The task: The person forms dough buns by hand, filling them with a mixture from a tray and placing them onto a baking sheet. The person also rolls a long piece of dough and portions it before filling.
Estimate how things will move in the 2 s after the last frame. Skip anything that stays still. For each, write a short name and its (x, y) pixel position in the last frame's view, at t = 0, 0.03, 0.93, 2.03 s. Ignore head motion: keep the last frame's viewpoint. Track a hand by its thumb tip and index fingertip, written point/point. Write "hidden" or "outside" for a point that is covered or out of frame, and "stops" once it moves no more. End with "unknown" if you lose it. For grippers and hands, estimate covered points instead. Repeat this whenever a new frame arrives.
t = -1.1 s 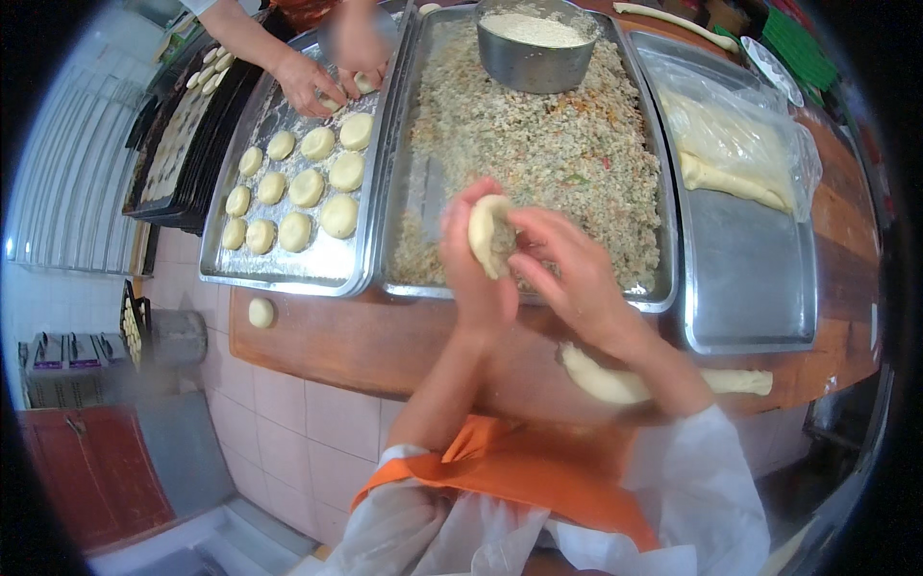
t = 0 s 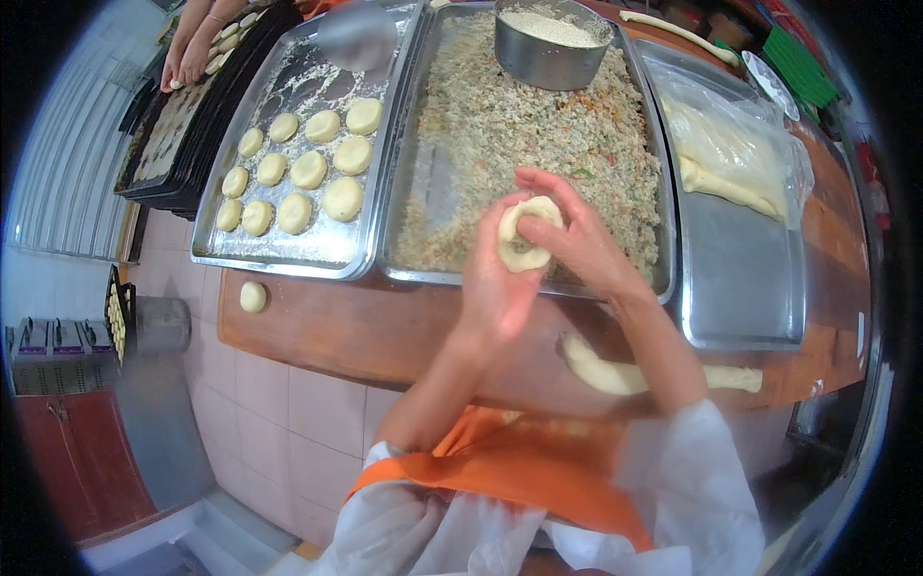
filled dough bun: (528, 233) (527, 237) (550, 305) (554, 332)
left hand: (495, 205)/(522, 195) (495, 206)/(520, 197) (557, 296)/(563, 258) (528, 335)/(539, 300)
right hand: (519, 228)/(521, 176) (518, 230)/(519, 177) (537, 328)/(517, 257) (524, 337)/(535, 308)

